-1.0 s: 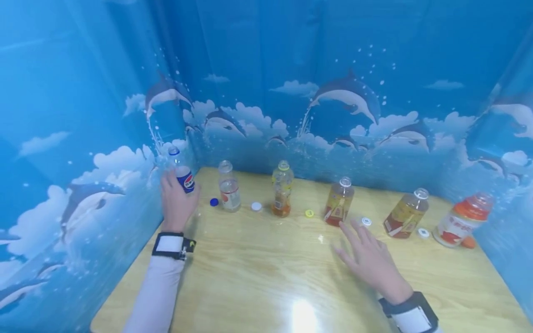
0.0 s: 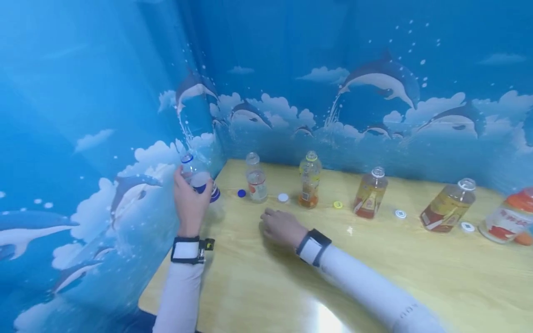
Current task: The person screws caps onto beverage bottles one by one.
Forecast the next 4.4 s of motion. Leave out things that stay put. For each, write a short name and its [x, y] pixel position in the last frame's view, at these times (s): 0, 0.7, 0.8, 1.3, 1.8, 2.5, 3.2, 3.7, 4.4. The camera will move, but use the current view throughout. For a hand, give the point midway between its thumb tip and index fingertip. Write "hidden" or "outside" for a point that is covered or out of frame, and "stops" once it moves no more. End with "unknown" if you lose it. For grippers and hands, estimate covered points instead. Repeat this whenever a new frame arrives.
Pepsi bottle with blue label: [202, 185] [213, 207] [217, 207] [262, 200] [314, 206] [318, 211] [324, 216] [328, 219] [335, 220]
blue bottle cap: [242, 193] [277, 217] [283, 221] [313, 242] [358, 184] [328, 178] [336, 181] [340, 182] [345, 185]
left hand: [194, 172] [203, 192] [206, 191] [255, 185] [315, 194] [321, 200] [328, 204] [331, 206] [337, 209]
right hand: [262, 227] [243, 211] [251, 217] [309, 242] [352, 189] [324, 178] [330, 178] [330, 179] [335, 184]

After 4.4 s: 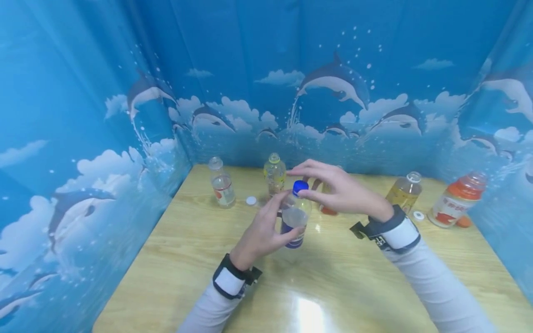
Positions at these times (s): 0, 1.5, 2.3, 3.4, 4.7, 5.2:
Pepsi bottle with blue label: [294, 221] [297, 228] [298, 231] [295, 230] [197, 151] [195, 148]
blue bottle cap: [301, 187] [303, 197] [313, 196] [314, 203] [189, 129] [188, 126]
left hand: [297, 210] [300, 218] [305, 219] [304, 220] [192, 142] [188, 143]
right hand: [292, 186] [296, 199] [308, 196] [311, 204] [300, 239] [295, 237]

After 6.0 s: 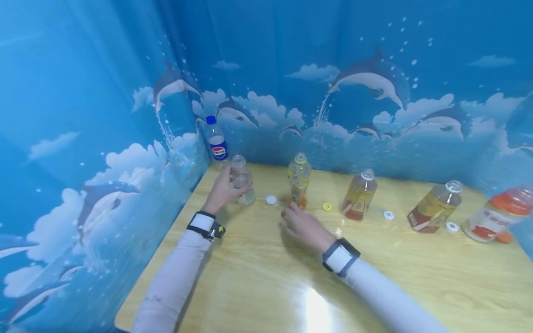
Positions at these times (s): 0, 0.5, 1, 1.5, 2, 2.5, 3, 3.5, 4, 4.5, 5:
clear bottle with white and red label: [242, 182] [230, 193] [261, 189] [334, 194] [337, 199] [342, 202] [343, 203] [344, 211] [346, 215] [288, 212] [233, 154]
plain white bottle cap: [271, 200] [269, 200] [295, 230] [371, 167] [347, 169] [354, 174] [358, 177] [357, 181] [364, 184] [300, 185] [229, 131]
left hand: [244, 177] [231, 186] [267, 183] [336, 195] [342, 195] [347, 199] [351, 203] [352, 205] [351, 215] [290, 208] [232, 149]
right hand: [280, 221] [266, 209] [292, 228] [364, 170] [340, 170] [341, 164] [348, 182] [350, 177] [355, 186] [347, 205] [335, 226]

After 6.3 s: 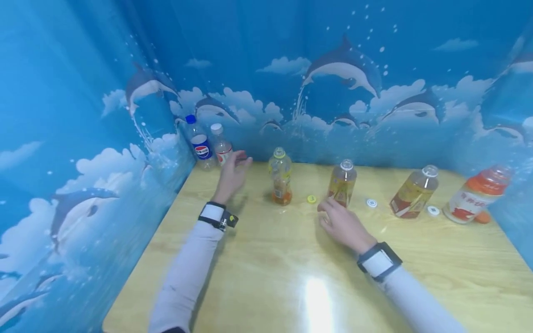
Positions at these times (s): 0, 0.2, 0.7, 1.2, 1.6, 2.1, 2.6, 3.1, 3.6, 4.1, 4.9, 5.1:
yellow-labelled bottle of orange drink: [281, 178] [281, 178] [278, 180] [299, 189] [311, 191] [308, 193] stops
yellow bottle cap: [311, 199] [311, 199] [315, 208] [319, 217] [343, 146] [316, 157] [316, 154] [318, 156] [317, 156] [320, 159] stops
left hand: [246, 156] [276, 162] [284, 162] [306, 168] [319, 175] [320, 178] [319, 179] [321, 180] stops
right hand: [316, 215] [312, 206] [305, 202] [314, 214] [335, 150] [313, 157] [311, 155] [312, 159] [312, 160] [312, 159] [313, 157] [311, 162]

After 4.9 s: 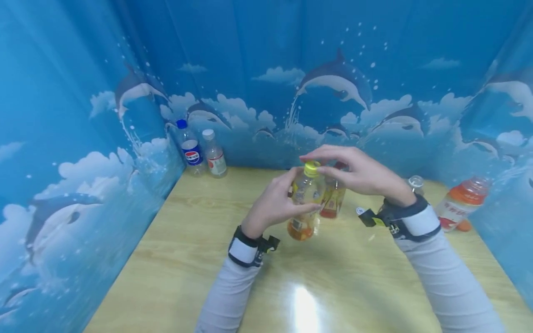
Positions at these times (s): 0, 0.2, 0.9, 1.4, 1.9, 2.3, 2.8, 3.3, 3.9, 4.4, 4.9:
yellow-labelled bottle of orange drink: [306, 203] [306, 204] [304, 208] [307, 212] [309, 208] [305, 207] [299, 207] [293, 207] [263, 176] [236, 161] [234, 153]
yellow bottle cap: [311, 167] [313, 168] [315, 168] [319, 176] [320, 170] [324, 173] [325, 174] [316, 173] [276, 154] [233, 138] [230, 131]
left hand: [316, 188] [316, 190] [315, 191] [319, 199] [319, 193] [319, 195] [317, 196] [310, 196] [269, 168] [234, 151] [230, 145]
right hand: [308, 165] [306, 170] [303, 170] [314, 179] [317, 176] [322, 176] [315, 179] [314, 176] [320, 173] [328, 179] [336, 189]

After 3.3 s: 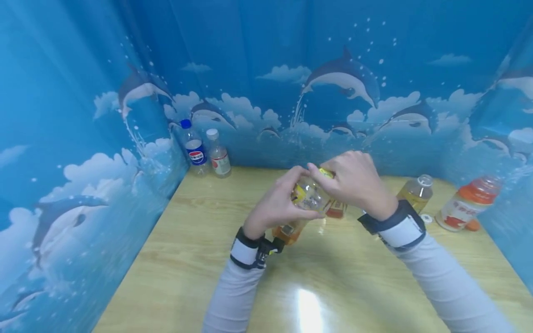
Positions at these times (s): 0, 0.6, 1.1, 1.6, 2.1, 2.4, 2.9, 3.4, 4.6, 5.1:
yellow-labelled bottle of orange drink: [301, 207] [269, 176] [241, 161] [238, 153] stops
yellow bottle cap: [326, 173] [282, 154] [238, 138] [234, 131] stops
amber tea bottle with yellow label: [337, 204] [337, 204] [337, 204] [337, 204] [337, 204] [337, 204] [339, 195] [311, 191] [314, 193] [321, 196]
white cap with printed logo: [367, 210] [367, 210] [367, 210] [367, 210] [367, 210] [367, 210] [372, 213] [360, 187] [324, 165] [331, 169]
left hand: [318, 196] [275, 168] [239, 151] [234, 145] unknown
right hand: [323, 176] [329, 173] [337, 178] [345, 189] [370, 201] [370, 212] [368, 214] [354, 186] [316, 163] [323, 167]

